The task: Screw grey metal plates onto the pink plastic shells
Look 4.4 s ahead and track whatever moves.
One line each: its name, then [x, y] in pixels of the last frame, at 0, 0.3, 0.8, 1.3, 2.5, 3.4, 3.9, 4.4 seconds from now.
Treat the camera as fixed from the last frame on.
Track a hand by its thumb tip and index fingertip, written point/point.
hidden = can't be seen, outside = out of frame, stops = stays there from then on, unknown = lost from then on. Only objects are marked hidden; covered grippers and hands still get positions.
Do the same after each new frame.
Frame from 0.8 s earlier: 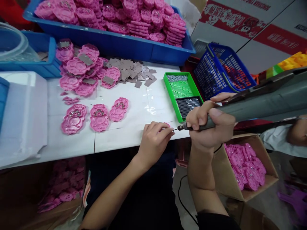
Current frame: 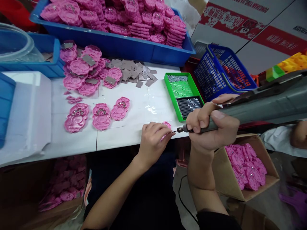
grey electric screwdriver: [249, 110] [249, 111] [237, 116] [232, 116] [220, 111] [227, 106] [259, 104] [267, 85]
left hand: [174, 132]/[171, 133] [174, 132]/[172, 133] [174, 132]/[172, 133] [173, 132]/[172, 134] [168, 138]/[169, 130] [167, 138]/[169, 131] [165, 138]/[169, 130] [153, 139]/[168, 134]
right hand: [216, 109]/[219, 102] [215, 109]/[216, 105] [211, 110]/[214, 107] [211, 111]/[213, 107] [188, 112]/[192, 110] [181, 117]/[185, 111] [233, 98]/[240, 96] [226, 89]/[229, 93]

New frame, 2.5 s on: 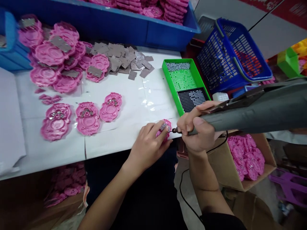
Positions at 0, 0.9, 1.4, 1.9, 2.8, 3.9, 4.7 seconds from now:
grey electric screwdriver: [245, 113] [255, 106] outside outside [285, 69] [249, 99] [257, 120]
left hand: [169, 138]/[170, 129] [168, 138]/[169, 130] [165, 138]/[170, 129] [152, 140]/[169, 133] [167, 135]/[170, 130] [168, 134]/[170, 133] [170, 133]/[171, 133]
right hand: [197, 114]/[201, 109] [187, 120]/[192, 111] [263, 93]/[273, 90] [244, 78]/[247, 83] [237, 79]/[245, 76] [197, 107]/[200, 103] [214, 119]/[221, 111]

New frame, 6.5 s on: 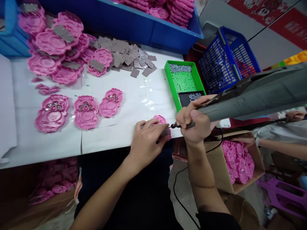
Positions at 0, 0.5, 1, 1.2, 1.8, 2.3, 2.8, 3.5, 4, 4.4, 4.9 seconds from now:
grey electric screwdriver: [242, 101] [244, 103] [246, 102] [247, 103] [254, 111] [278, 108] [296, 104] [276, 104] [264, 103] [269, 108] outside
pink plastic shell with grey plate: [162, 128] [161, 127] [161, 127] [161, 128] [160, 128] [161, 130] [162, 127] [98, 47] [104, 51] stops
pink plastic shell: [111, 103] [111, 103] [111, 103] [111, 103] [111, 103] [111, 103] [111, 103] [111, 103] [136, 108] [167, 118] [167, 118]
left hand: [167, 133]/[169, 126] [165, 133]/[169, 125] [165, 133]/[169, 125] [164, 133]/[168, 125] [165, 133]/[167, 123] [161, 134]/[165, 126] [153, 136]/[162, 130] [98, 59]/[84, 36] [138, 114]/[137, 102] [161, 105]/[153, 94] [144, 103]/[143, 104]
right hand: [194, 105]/[197, 103] [190, 110]/[193, 102] [191, 114]/[194, 106] [191, 114]/[193, 107] [209, 111]/[210, 98] [238, 106]/[244, 98] [264, 101]/[273, 98] unknown

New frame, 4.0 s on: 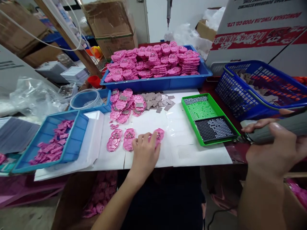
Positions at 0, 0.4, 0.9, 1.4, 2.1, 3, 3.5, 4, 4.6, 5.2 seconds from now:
grey electric screwdriver: [281, 129] [291, 134] outside [299, 109] [277, 110] [292, 147] [266, 138] [253, 142] [243, 136] [244, 129]
pink plastic shell: [156, 137] [183, 146] [183, 146] [183, 146] [183, 146] [185, 146] [187, 145] [183, 154] stops
grey metal plate: hidden hidden [163, 130] [167, 162] [165, 165] [186, 145] [187, 144] [182, 152] stops
left hand: [158, 143]/[158, 132] [177, 134]/[170, 126] [164, 133]/[163, 133] [167, 173]/[169, 161] [158, 170]/[170, 167] [187, 148]/[189, 144] [188, 149]/[191, 145] [183, 158]/[188, 154] stops
right hand: [267, 130]/[279, 129] [273, 136]/[283, 138] [277, 131]/[277, 122] [251, 112]/[247, 114] [244, 109]/[247, 112] [275, 139]/[269, 131] [254, 131]/[251, 125] [253, 133]/[245, 130] [229, 136]/[227, 131] [207, 130]/[209, 127]

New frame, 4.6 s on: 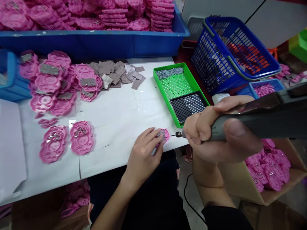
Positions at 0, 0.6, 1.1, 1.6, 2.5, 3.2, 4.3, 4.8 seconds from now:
grey electric screwdriver: [252, 121] [245, 106] [232, 103] [224, 84] [278, 65] [290, 116] [269, 111] outside
pink plastic shell: [160, 137] [160, 137] [161, 137] [160, 138] [161, 138] [160, 138] [160, 137] [158, 143]
left hand: [162, 141]/[166, 136] [162, 141]/[166, 136] [162, 141]/[166, 136] [163, 140]/[167, 137] [161, 142]/[169, 135] [161, 142]/[167, 134] [161, 140]/[166, 135] [156, 144]/[160, 136]
right hand: [227, 123]/[222, 113] [190, 112]/[191, 106] [179, 115]/[182, 108] [163, 112]/[166, 108] [232, 71]/[231, 72] [242, 107]/[239, 104] [193, 123]/[195, 112] [243, 67]/[244, 70]

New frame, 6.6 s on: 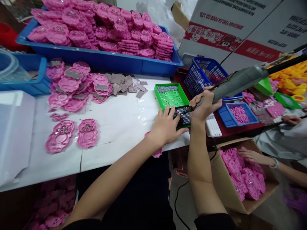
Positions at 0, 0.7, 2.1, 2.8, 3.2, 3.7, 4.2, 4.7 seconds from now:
grey electric screwdriver: [230, 85] [251, 88] [236, 142] [204, 112] [199, 111] [198, 110] [216, 107] [239, 85]
left hand: [188, 128]/[180, 114] [183, 133]/[179, 116] [164, 147]/[165, 148] [152, 141]/[156, 136] [153, 142]/[157, 138] [153, 141]/[156, 138] [152, 141]/[156, 139] [152, 149]/[157, 143]
right hand: [207, 87]/[206, 89] [219, 89]/[218, 91] [210, 133]/[207, 125] [171, 118]/[172, 116] [166, 119]/[169, 117] [162, 120]/[166, 117] [180, 114]/[179, 108] [209, 88]/[210, 89]

